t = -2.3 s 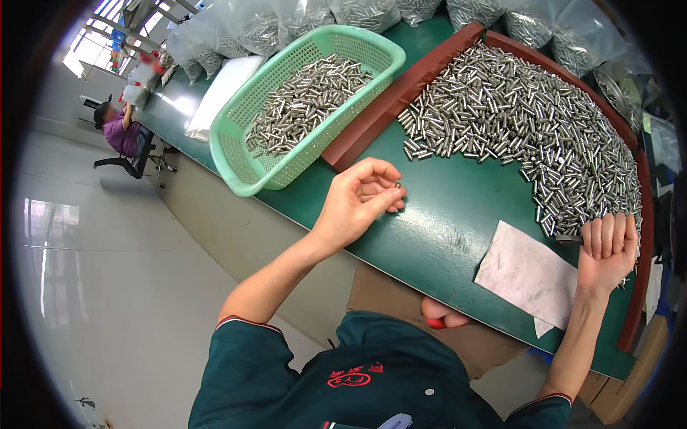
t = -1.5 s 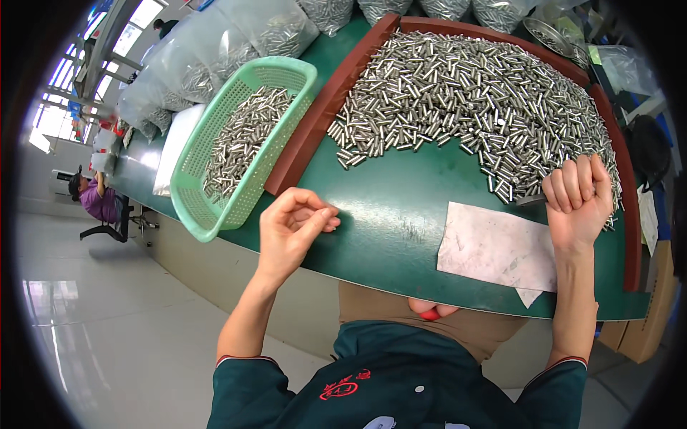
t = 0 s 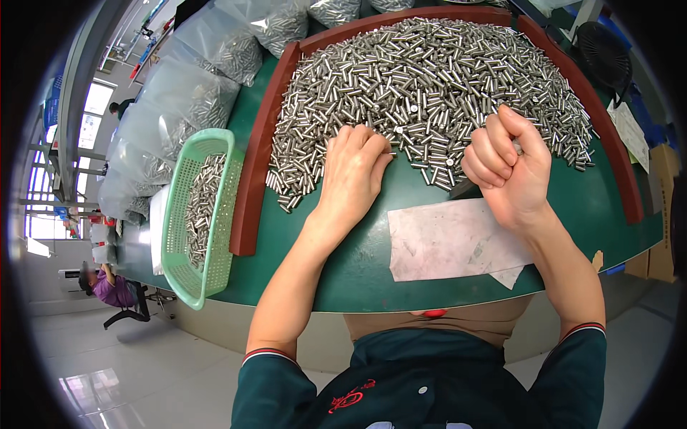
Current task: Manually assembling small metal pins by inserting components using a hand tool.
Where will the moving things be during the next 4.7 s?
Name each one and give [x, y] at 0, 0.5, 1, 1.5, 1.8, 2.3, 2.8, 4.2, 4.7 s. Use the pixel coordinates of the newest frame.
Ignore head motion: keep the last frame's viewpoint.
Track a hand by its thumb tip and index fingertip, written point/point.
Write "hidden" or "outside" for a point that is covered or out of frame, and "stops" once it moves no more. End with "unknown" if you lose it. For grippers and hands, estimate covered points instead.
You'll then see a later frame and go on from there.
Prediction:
dark pointed metal hand tool: hidden [469, 191] [471, 190] [457, 203] [457, 194] [462, 188] [468, 193] [477, 187] [474, 182]
small steel pin: hidden [406, 130] [385, 138] [404, 155] [422, 160] [424, 158] [424, 161] [415, 160] [408, 154]
left hand: [385, 158]/[382, 153] [397, 144]/[400, 134] [379, 137]/[378, 136] [391, 146]/[396, 145] [403, 155]/[407, 151] [407, 163]/[406, 158] [406, 163]/[406, 160] [398, 166]/[399, 162] [391, 159]/[393, 156]

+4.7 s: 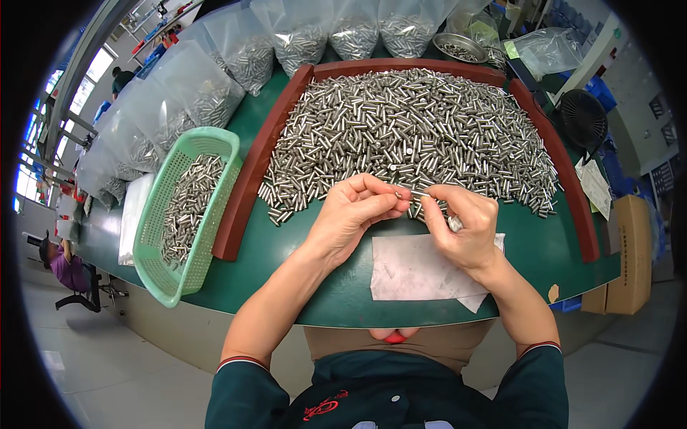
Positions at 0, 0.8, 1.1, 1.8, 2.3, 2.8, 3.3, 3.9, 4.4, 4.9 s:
dark pointed metal hand tool: [454, 223] [471, 214] [469, 215] [480, 222] [456, 223] [463, 222] [449, 227] [456, 221] [451, 227] [450, 223]
small steel pin: hidden hidden hidden [443, 190] [423, 192] [394, 196] [408, 210] [408, 216] [408, 221] [411, 214]
left hand: [389, 196]/[390, 194] [451, 47]/[447, 44] [441, 43]/[440, 40] [433, 202]/[437, 185] [414, 200]/[417, 188] [393, 205]/[391, 191] [412, 228]/[402, 191] [405, 224]/[398, 195] stops
right hand: [426, 201]/[430, 196] [408, 221]/[417, 223] [405, 224]/[415, 225] [448, 196]/[448, 191] [426, 201]/[428, 197] [432, 199]/[433, 197] [422, 212]/[418, 206] [427, 209]/[425, 209] [420, 219]/[417, 218] [423, 213]/[421, 213]

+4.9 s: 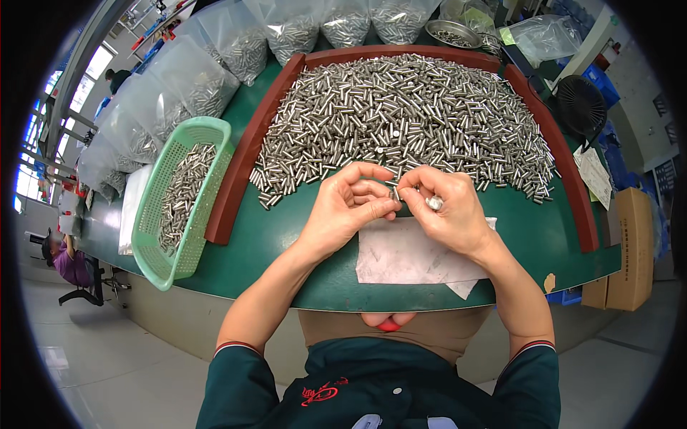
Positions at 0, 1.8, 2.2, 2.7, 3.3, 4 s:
dark pointed metal hand tool: [435, 202] [560, 418] [556, 420] [590, 347] [431, 220] [407, 229]
small steel pin: [395, 193] hidden hidden [392, 220] [384, 234] [382, 233]
left hand: [387, 202]/[385, 178] [367, 188]/[362, 165] [373, 190]/[368, 169] [395, 222]/[397, 213] [377, 234]/[375, 229] [372, 236]/[372, 232]
right hand: [407, 191]/[405, 191] [586, 404]/[589, 400] [582, 408]/[583, 405] [623, 350]/[609, 359] [468, 146]/[455, 202] [434, 174]/[434, 223]

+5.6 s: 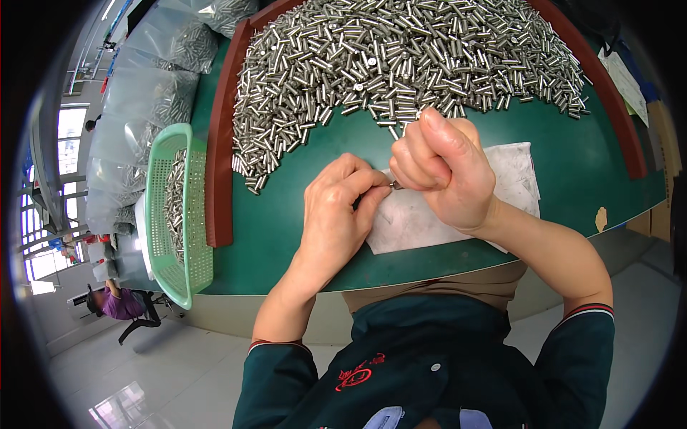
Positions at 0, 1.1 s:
right hand: [426, 106]/[446, 173] outside/[479, 68]

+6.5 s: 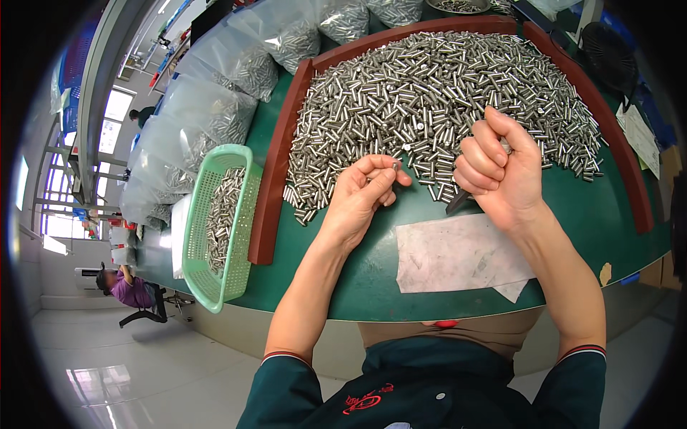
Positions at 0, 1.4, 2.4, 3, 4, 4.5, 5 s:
dark pointed metal hand tool: [458, 202] hidden [443, 202] [445, 205] stops
small steel pin: [396, 166] [414, 228] [385, 186] hidden hidden hidden hidden
small steel pin: hidden hidden hidden [378, 167] [397, 171] [381, 166] [375, 168]
left hand: [392, 170]/[398, 168] [407, 232]/[399, 226] [379, 180]/[392, 181] [374, 175]/[370, 170] [391, 177]/[389, 172] [373, 164]/[384, 171] [361, 155]/[383, 169]

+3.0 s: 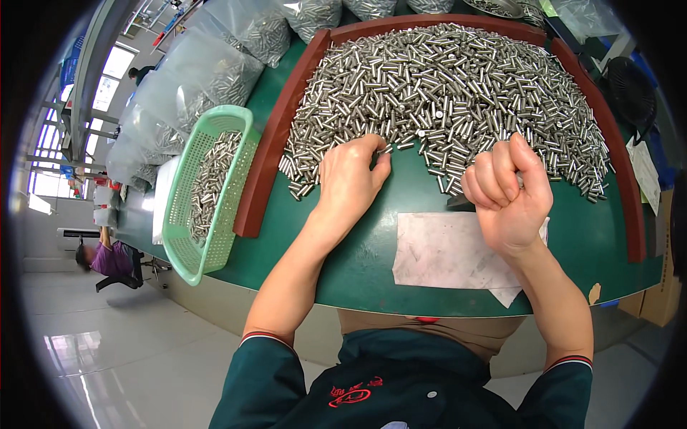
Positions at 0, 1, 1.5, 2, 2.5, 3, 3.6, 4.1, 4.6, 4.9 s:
dark pointed metal hand tool: [459, 202] [465, 202] [463, 203] [462, 203] [462, 204] [465, 202] [467, 204] [442, 222] [436, 222] [434, 223]
small steel pin: [386, 151] [406, 158] [393, 150] [385, 151] hidden hidden hidden hidden hidden hidden
small steel pin: hidden hidden hidden hidden [411, 153] [402, 153] [411, 168] [419, 222] stops
left hand: [381, 158]/[377, 152] [399, 163]/[398, 158] [385, 146]/[395, 156] [374, 135]/[394, 154] [401, 158]/[398, 153] [393, 157]/[399, 152] [408, 171]/[409, 176] [409, 228]/[402, 221] stops

